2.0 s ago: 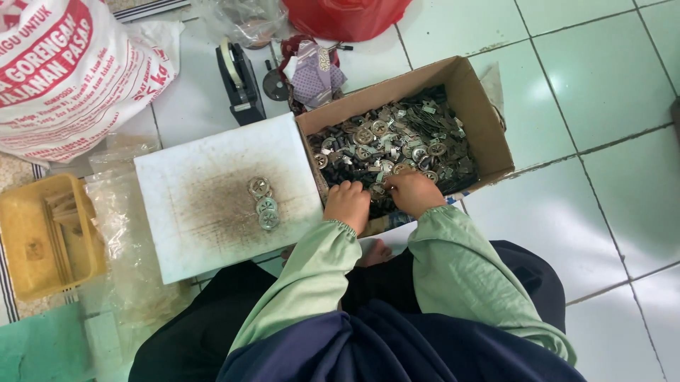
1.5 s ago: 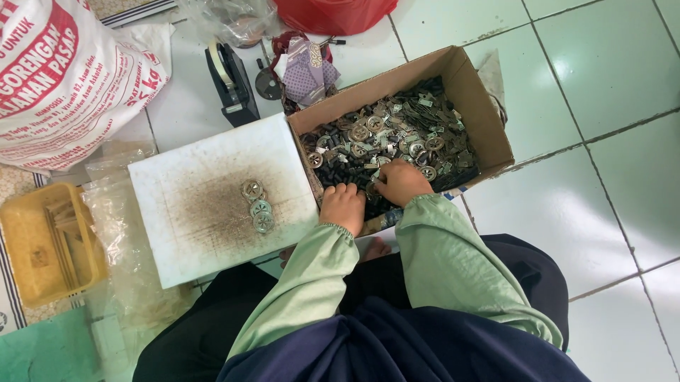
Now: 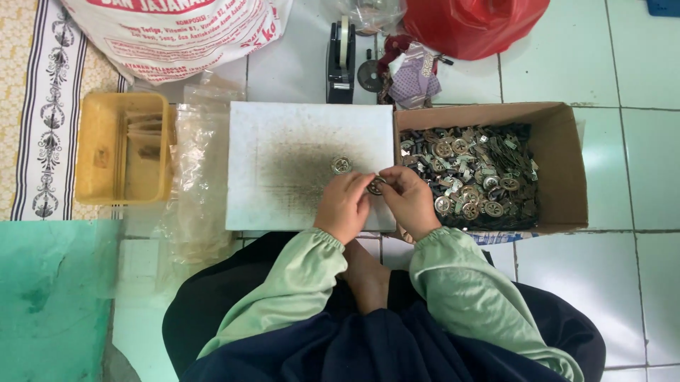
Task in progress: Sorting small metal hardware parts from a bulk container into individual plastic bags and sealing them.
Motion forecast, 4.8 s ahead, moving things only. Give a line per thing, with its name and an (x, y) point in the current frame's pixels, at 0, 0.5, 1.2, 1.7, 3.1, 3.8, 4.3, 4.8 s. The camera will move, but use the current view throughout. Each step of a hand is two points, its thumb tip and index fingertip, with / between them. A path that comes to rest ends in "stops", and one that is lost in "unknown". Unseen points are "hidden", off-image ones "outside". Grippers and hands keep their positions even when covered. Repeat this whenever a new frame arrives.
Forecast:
round metal disc: (375, 186) (333, 162) (350, 169) stops
round metal disc: hidden hidden hidden hidden (381, 192) (362, 172) (362, 180) (362, 180)
left hand: (366, 194)/(376, 174) (333, 183)/(337, 159) (443, 221)/(452, 211) (435, 221)/(441, 212) (369, 212)/(376, 192) (352, 190)/(358, 174) (405, 213)/(414, 197) (465, 226)/(467, 214)
right hand: (379, 187)/(380, 175) (347, 158)/(348, 147) (464, 199)/(459, 191) (455, 205)/(451, 200) (390, 195)/(390, 190) (372, 169)/(374, 164) (437, 204)/(437, 192) (492, 209)/(486, 198)

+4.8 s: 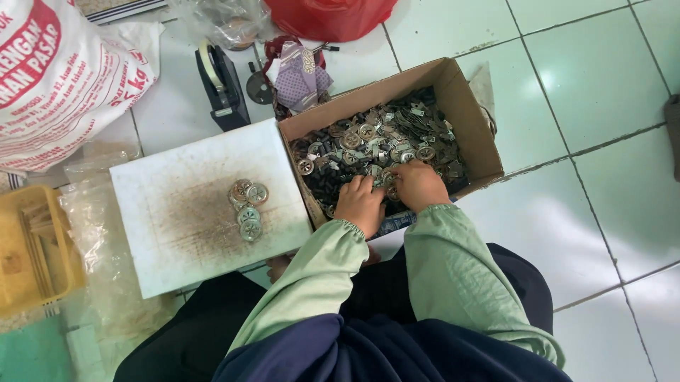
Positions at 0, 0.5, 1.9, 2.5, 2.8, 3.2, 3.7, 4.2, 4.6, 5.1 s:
round metal disc: hidden (393, 175) (265, 207) (263, 217) stops
round metal disc: hidden hidden hidden hidden hidden hidden (382, 191) (320, 223) (276, 219) (268, 223)
left hand: (383, 204)/(382, 192) (388, 209)/(387, 185) (269, 234)/(263, 211) (365, 224)/(369, 211) (370, 220)/(370, 209) (371, 219)/(372, 205) (368, 218)/(370, 202) (316, 253)/(311, 225) (275, 248)/(264, 224) (285, 252)/(272, 228)
right hand: (401, 180)/(395, 171) (402, 183)/(399, 175) (275, 202)/(275, 194) (398, 182)/(395, 173) (390, 186)/(391, 167) (391, 190)/(392, 185) (393, 188)/(391, 182) (334, 221)/(337, 215) (283, 215)/(286, 209) (278, 223)/(275, 214)

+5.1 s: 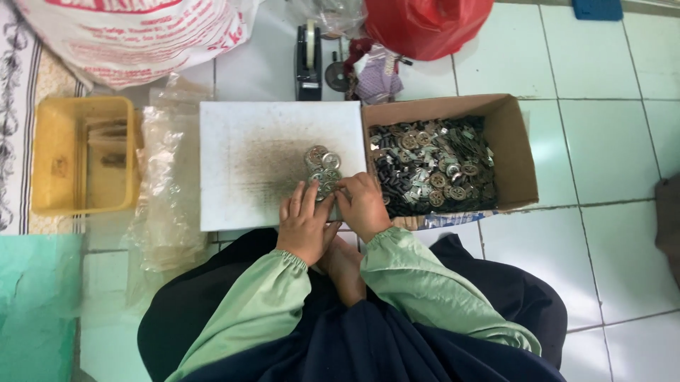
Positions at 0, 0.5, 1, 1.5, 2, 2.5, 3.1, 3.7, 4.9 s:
round metal disc: hidden hidden hidden (447, 189) (444, 196) (365, 230) (353, 212) (348, 183) (326, 183)
left hand: (340, 222)/(332, 196) (420, 240)/(420, 217) (438, 206)/(435, 194) (436, 209)/(434, 192) (449, 224)/(449, 199) (367, 263)/(366, 235) (352, 239)/(352, 214) (315, 201)/(315, 181) (395, 242)/(399, 214)
right hand: (340, 193)/(339, 184) (443, 207)/(441, 196) (451, 195)/(449, 184) (450, 197)/(453, 186) (446, 208)/(452, 205) (372, 235)/(377, 233) (363, 215)/(366, 214) (357, 187)/(360, 182) (414, 219)/(410, 205)

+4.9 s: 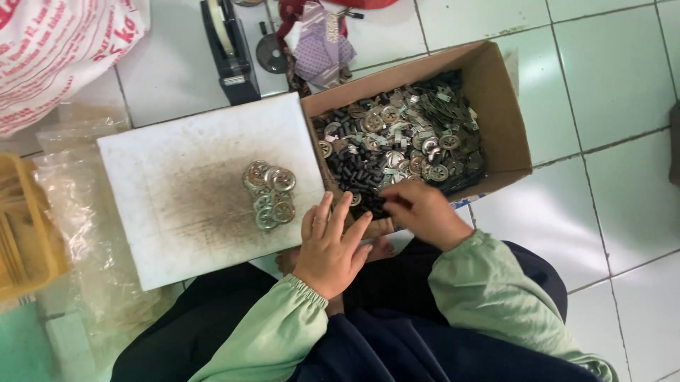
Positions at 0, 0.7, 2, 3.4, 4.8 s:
round metal disc: hidden hidden (310, 189) (316, 204) (316, 204)
left hand: (371, 242)/(370, 212) (417, 215)/(410, 194) (307, 230)/(294, 203) (319, 330)/(308, 310) (101, 363)/(93, 357)
right hand: (390, 209)/(383, 194) (430, 187)/(424, 174) (316, 191)/(314, 184) (321, 300)/(311, 294) (122, 318)/(119, 316)

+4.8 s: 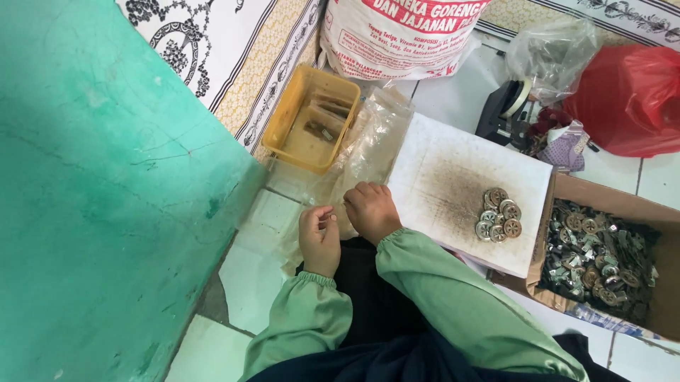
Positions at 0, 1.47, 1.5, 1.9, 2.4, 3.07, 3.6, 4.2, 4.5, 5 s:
small clear plastic bag: (336, 212) outside outside (567, 374) (528, 320) (538, 295) (546, 309) (556, 292) (540, 287) (533, 298)
left hand: (335, 216)/(333, 209) outside outside outside (524, 348)/(535, 332) (542, 304)/(551, 312) (522, 297)/(542, 292) (528, 276)/(562, 265) (511, 273)/(541, 259) (506, 285)/(522, 271)
right hand: (346, 202)/(348, 199) outside outside outside (541, 352)/(542, 329) (552, 326)/(545, 295) (552, 333)/(553, 333) (536, 238)/(534, 226) (511, 236)/(518, 221) (555, 300)/(560, 297)

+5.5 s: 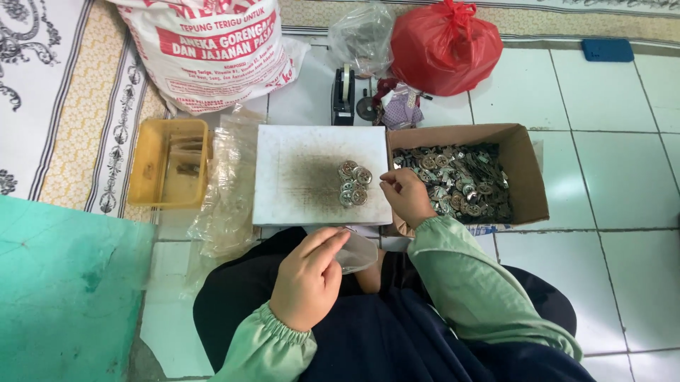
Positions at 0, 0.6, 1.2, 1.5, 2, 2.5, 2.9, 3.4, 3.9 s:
round metal disc: (363, 176) (367, 174) (377, 169) (370, 186) hidden hidden hidden hidden hidden
small clear plastic bag: (355, 253) (351, 223) (352, 263) (356, 267) (368, 273) (371, 271) (355, 254) (366, 249) (354, 256)
left hand: (330, 259)/(346, 231) (332, 229)/(346, 206) (335, 269)/(350, 247) (337, 271)/(350, 249) (346, 279)/(365, 252) (346, 276)/(366, 248) (335, 258)/(349, 233) (347, 258)/(364, 232) (332, 259)/(347, 233)
right hand: (385, 186)/(382, 180) (373, 180)/(377, 165) (377, 178)/(380, 163) (379, 193)/(381, 183) (388, 232)/(388, 221) (361, 203)/(367, 185) (370, 200)/(370, 193) (377, 248)/(378, 237) (363, 186)/(368, 177)

